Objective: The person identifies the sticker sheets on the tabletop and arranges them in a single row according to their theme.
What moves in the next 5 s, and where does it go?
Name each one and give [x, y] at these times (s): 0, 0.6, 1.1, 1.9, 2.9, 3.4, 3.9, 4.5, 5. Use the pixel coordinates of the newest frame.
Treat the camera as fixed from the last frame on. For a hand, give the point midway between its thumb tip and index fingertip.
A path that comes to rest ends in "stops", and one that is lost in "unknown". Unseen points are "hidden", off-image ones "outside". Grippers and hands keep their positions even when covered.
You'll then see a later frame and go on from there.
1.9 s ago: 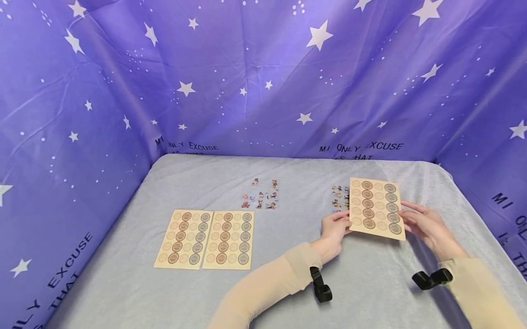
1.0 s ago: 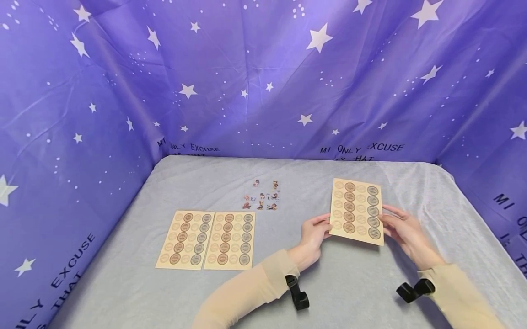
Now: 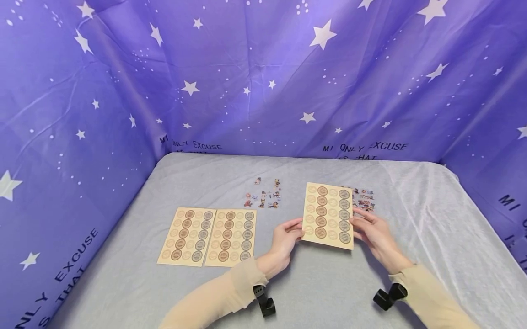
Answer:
tan sheet of round stickers: [328, 215] [310, 221] [297, 226] [285, 237] [281, 240] stops
left hand: [308, 228] [290, 234] [277, 240] [265, 250] [262, 254] [259, 250] [247, 228] [246, 206] [246, 194]
right hand: [354, 215] [337, 220] [324, 226] [312, 236] [308, 239] [309, 238] [310, 226] [297, 202] [292, 192]

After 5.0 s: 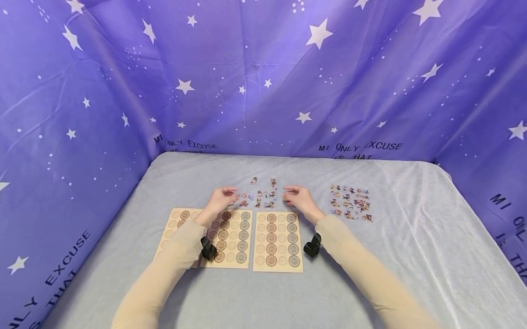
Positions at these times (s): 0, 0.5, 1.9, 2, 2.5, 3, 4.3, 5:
clear sheet with a few cartoon stickers: [259, 193] [259, 193] [258, 194] [259, 194] [260, 193] [262, 190] [275, 192] [283, 198]
right hand: [288, 192] [285, 189] [282, 189] [281, 189] [282, 188] [285, 186] [301, 191] [310, 198]

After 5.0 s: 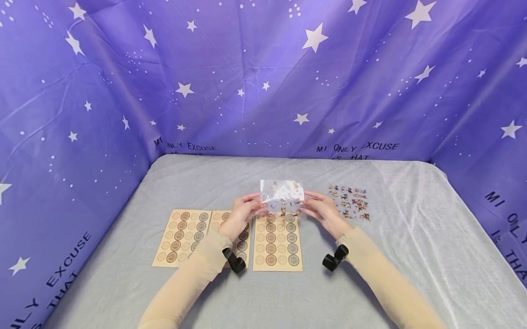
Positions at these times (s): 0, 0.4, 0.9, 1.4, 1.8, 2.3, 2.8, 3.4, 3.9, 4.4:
clear sheet with a few cartoon stickers: [282, 197] [286, 203] [293, 211] [303, 219] [311, 225] [321, 231] [327, 235] [329, 240] stops
left hand: [264, 199] [268, 203] [276, 209] [285, 215] [293, 221] [302, 227] [307, 232] [308, 235] stops
right hand: [309, 198] [314, 203] [323, 212] [331, 218] [341, 223] [351, 229] [354, 233] [356, 237] stops

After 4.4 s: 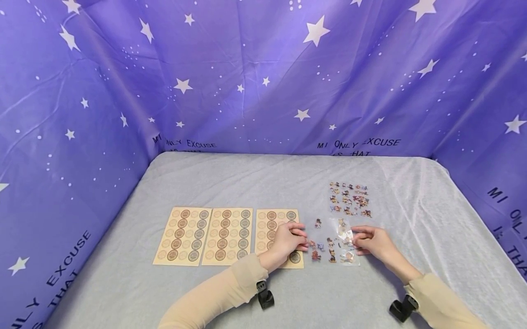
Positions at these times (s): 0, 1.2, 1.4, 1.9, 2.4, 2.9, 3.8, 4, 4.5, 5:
left hand: [311, 235] [320, 222] [322, 217] [328, 206] [333, 198] [335, 194] [334, 194] [335, 194] [333, 192] [338, 193]
right hand: [358, 237] [374, 220] [377, 217] [381, 208] [380, 201] stops

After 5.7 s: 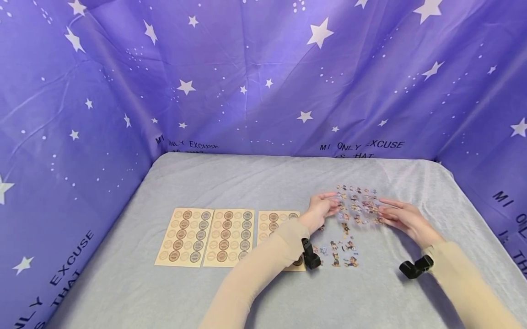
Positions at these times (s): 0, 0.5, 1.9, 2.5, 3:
clear sheet full of cartoon stickers: [358, 206] [366, 212] [386, 232] [391, 240] [390, 243]
left hand: [343, 199] [351, 205] [367, 225] [372, 234] [371, 236]
right hand: [387, 207] [397, 212] [419, 232] [421, 238] [421, 241]

